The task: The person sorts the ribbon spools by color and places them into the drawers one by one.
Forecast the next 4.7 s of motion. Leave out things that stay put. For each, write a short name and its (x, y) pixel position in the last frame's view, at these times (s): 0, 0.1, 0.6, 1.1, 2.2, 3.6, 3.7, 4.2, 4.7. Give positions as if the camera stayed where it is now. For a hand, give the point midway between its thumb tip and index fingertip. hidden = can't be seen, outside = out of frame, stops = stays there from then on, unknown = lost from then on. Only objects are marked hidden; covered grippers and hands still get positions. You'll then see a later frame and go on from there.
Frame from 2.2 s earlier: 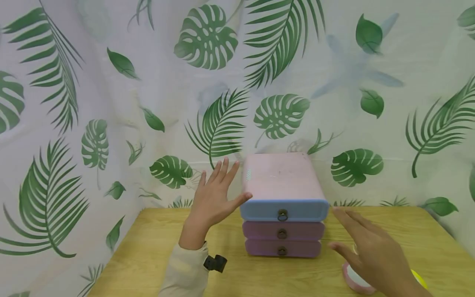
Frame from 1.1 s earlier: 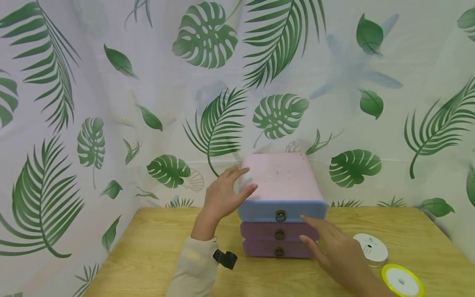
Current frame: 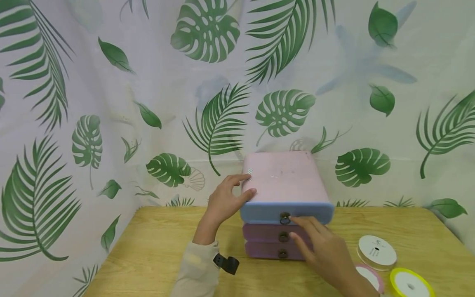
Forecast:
blue plastic drawer: (287, 214) (287, 214) (287, 214) (286, 214) (288, 215) (291, 232) (292, 233) (293, 236) (293, 237)
right hand: (292, 220) (291, 220) (287, 221) (286, 218) (287, 217) (293, 242) (294, 244) (296, 250) (296, 254)

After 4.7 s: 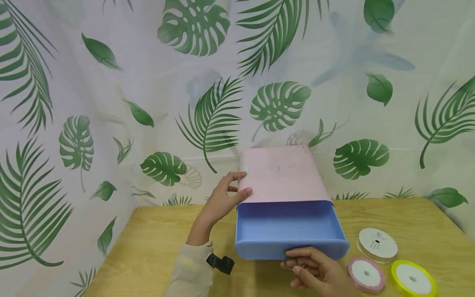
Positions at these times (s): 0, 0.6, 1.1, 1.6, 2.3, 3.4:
right hand: (294, 252) (293, 259) (295, 259) (304, 263) (345, 260) (389, 252)

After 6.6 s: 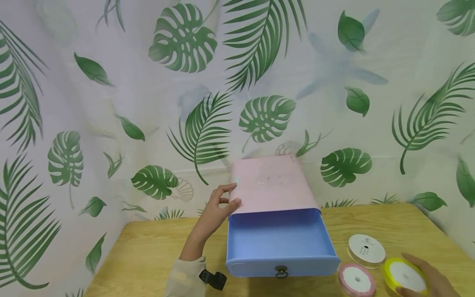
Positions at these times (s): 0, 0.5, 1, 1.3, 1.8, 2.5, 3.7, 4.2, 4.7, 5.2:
yellow ribbon spool: (406, 277) (402, 264) (395, 249) (393, 237) (374, 226) (332, 222) (291, 231) (286, 234) (287, 247) (287, 247)
right hand: (391, 259) (382, 247) (378, 233) (378, 225) (363, 217) (324, 216) (284, 228) (280, 231) (280, 231) (289, 233)

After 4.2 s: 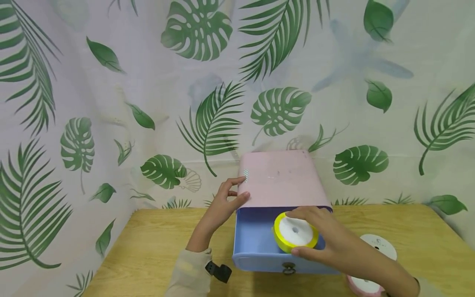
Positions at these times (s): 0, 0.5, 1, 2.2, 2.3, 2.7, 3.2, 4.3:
yellow ribbon spool: (296, 232) (300, 242) stops

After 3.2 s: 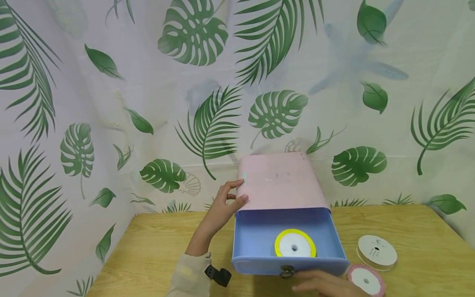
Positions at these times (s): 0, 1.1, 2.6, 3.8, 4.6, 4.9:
blue plastic drawer: (288, 244) (289, 244) (288, 237) (283, 219) stops
right hand: (303, 286) (286, 266) (286, 244) (281, 218) (283, 220) (287, 221)

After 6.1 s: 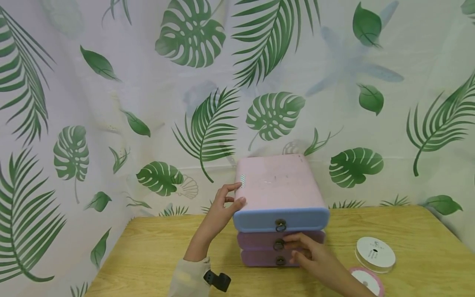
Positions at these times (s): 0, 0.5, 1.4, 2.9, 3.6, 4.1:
purple plastic drawer: (281, 241) (281, 241) (281, 240) (281, 245) (283, 248) (284, 251)
right hand: (289, 237) (285, 241) (285, 237) (281, 241) (284, 247) (285, 252)

